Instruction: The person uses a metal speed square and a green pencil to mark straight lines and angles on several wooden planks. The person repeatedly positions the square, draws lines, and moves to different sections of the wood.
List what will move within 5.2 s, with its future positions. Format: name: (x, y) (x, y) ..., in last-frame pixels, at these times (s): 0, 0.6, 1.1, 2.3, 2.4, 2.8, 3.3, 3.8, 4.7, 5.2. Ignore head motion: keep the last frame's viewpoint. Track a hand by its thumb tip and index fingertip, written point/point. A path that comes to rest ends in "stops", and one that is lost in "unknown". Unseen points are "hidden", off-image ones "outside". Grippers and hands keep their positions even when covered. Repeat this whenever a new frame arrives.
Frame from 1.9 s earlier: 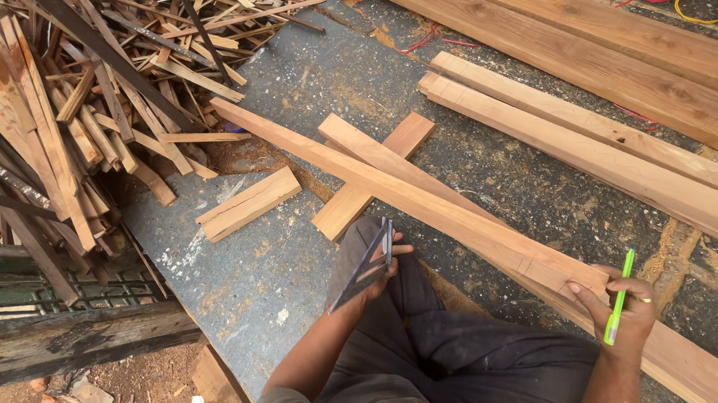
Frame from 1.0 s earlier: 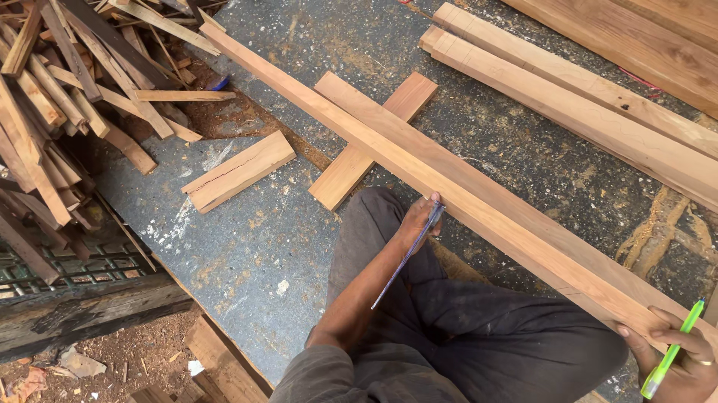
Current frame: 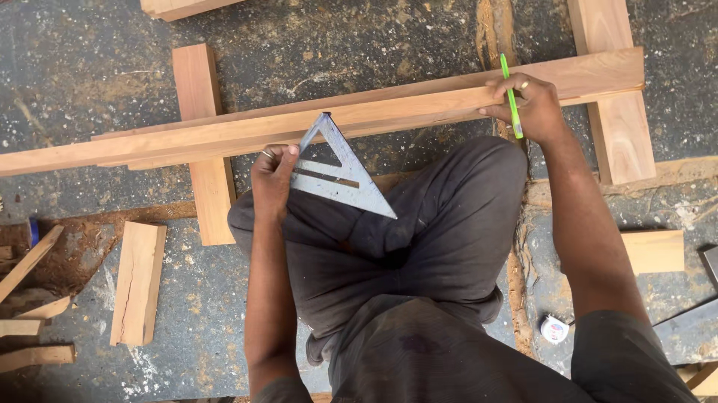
metal speed square: (334, 174) (399, 132) (401, 129) (404, 131) (404, 130) (404, 131) (405, 130) (407, 130) (432, 128) (433, 128)
green pencil: (512, 96) (483, 97) (486, 96) (479, 102) (478, 103) (473, 103) (468, 109) (505, 91) (479, 94) (477, 97)
long tapered wooden plank: (241, 134) (259, 127) (266, 120) (272, 118) (273, 118) (273, 119) (276, 120) (279, 119) (300, 115) (303, 114)
left hand: (295, 146)/(297, 154) (374, 99)/(368, 94) (373, 98)/(370, 88) (373, 97)/(369, 91) (373, 98)/(368, 92) (373, 99)/(368, 93) (376, 99)/(369, 92) (376, 98)/(371, 92) (402, 96)/(397, 89) (402, 96)/(397, 89)
right hand: (484, 115)/(499, 100) (462, 115)/(471, 97) (470, 88)/(459, 84) (465, 94)/(456, 90) (465, 96)/(456, 91) (461, 98)/(452, 94) (456, 103)/(448, 99) (487, 90)/(480, 84) (480, 91)/(472, 93) (477, 91)/(473, 94)

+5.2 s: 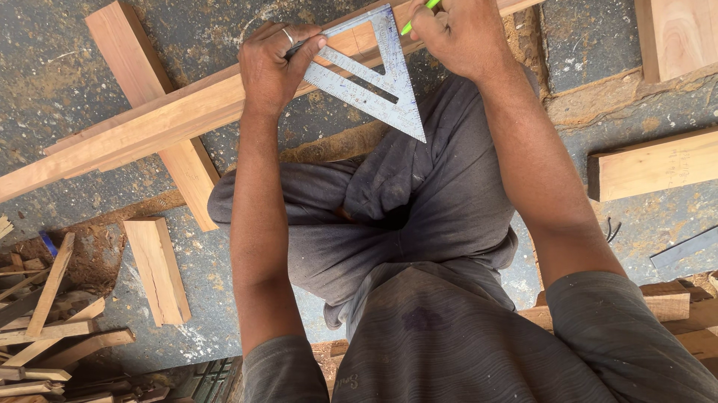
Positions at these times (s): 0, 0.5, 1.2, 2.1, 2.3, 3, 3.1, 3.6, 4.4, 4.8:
metal speed square: (374, 74) (375, 74) (378, 70) (405, 260) (375, 250) stops
green pencil: (420, 15) (417, 12) (461, 36) (482, 21) (484, 26) outside (533, 1) (472, 34) (298, 137) (300, 126)
long tapered wooden plank: (208, 106) (204, 105) (196, 113) (173, 166) (178, 163) (210, 156) (207, 153) (165, 149) (172, 41) outside
left hand: (324, 39)/(316, 31) (325, 39)/(316, 31) (323, 40)/(314, 35) (347, 275)/(343, 270) (282, 226)/(265, 218) (291, 119)/(253, 84) (300, 114)/(257, 74) (248, 138)/(186, 68) (194, 85)/(152, 39) outside
right hand: (418, 6)/(414, 11) (418, 4)/(415, 5) (433, 16)/(429, 18) (449, 22)/outside (453, 21)/outside outside outside (432, 29)/(433, 19) (290, 157)/(281, 142) (297, 147)/(282, 127)

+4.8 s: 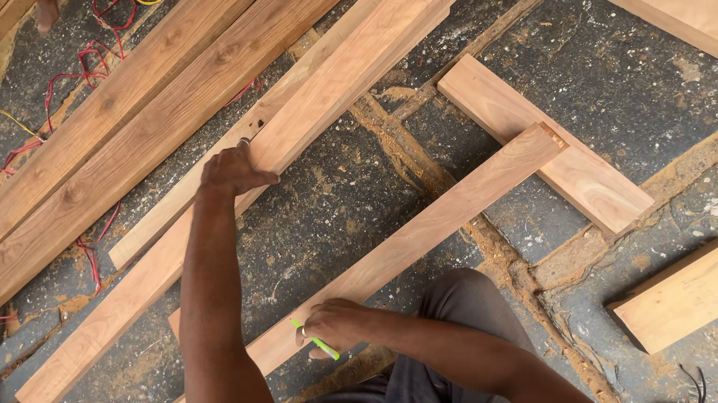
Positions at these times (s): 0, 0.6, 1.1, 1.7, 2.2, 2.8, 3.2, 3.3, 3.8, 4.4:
green pencil: (316, 340) (328, 350) (309, 315) (287, 326) (282, 307) (279, 286) (283, 283) (282, 284) (279, 302) (484, 255)
long tapered wooden plank: (238, 179) (266, 141) (166, 241) stops
long tapered wooden plank: (376, 266) (376, 266) (376, 266) (323, 264) (312, 270) (308, 264) (311, 263) (312, 263) (321, 275) (324, 270)
left hand: (276, 185)/(245, 153) (313, 140)/(275, 87) (270, 243)/(238, 221) outside outside outside outside outside (272, 308)/(257, 299) (296, 318)/(259, 293)
right hand: (316, 359)/(303, 345) (319, 349)/(311, 333) (302, 332)/(295, 319) (285, 338)/(273, 324) (301, 324)/(263, 305) (263, 314)/(275, 281) (270, 311)/(274, 279) (270, 311)/(274, 278) (269, 325)/(266, 297) (458, 239)/(455, 231)

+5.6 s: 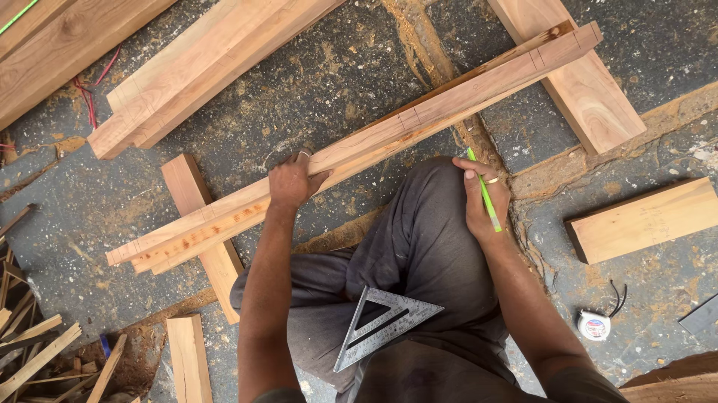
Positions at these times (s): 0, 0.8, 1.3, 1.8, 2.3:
green pencil: (484, 189) (487, 164) (529, 84) (527, 86) (493, 98)
long tapered wooden plank: (353, 149) (82, 63) (238, 147) (305, 162) (294, 168)
left hand: (331, 173)/(306, 157) outside (127, 191)/(136, 171) (234, 183)/(248, 182) (319, 261)/(309, 270)
right hand: (468, 172)/(460, 163) (477, 145)/(473, 133) (525, 45)/(519, 35) (517, 59)/(517, 61) (479, 86)/(484, 80)

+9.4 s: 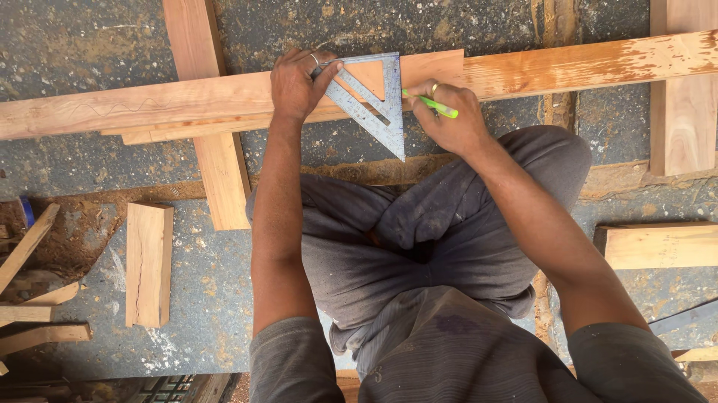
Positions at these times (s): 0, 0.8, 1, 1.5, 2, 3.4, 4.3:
metal speed square: (374, 96) (398, 92) (400, 94) (403, 92) (403, 92) (406, 92) (409, 97)
green pencil: (431, 104) (483, 76) (478, 77) (465, 72) (457, 73) (481, 70) (461, 80)
long tapered wooden plank: (224, 98) (242, 96) (247, 96) (250, 97) (252, 93) (257, 95) (266, 97)
left hand: (342, 66)/(332, 60) (368, 60)/(359, 58) (369, 60)/(360, 56) (370, 61)/(361, 58) (371, 60)/(362, 57) (376, 58)/(366, 55) (379, 62)/(371, 58)
right hand: (416, 100)/(414, 94) (467, 73)/(461, 69) (467, 69)/(457, 68) (460, 66)/(449, 59) (450, 65)/(443, 58) (463, 72)/(463, 68) (459, 81)/(455, 86)

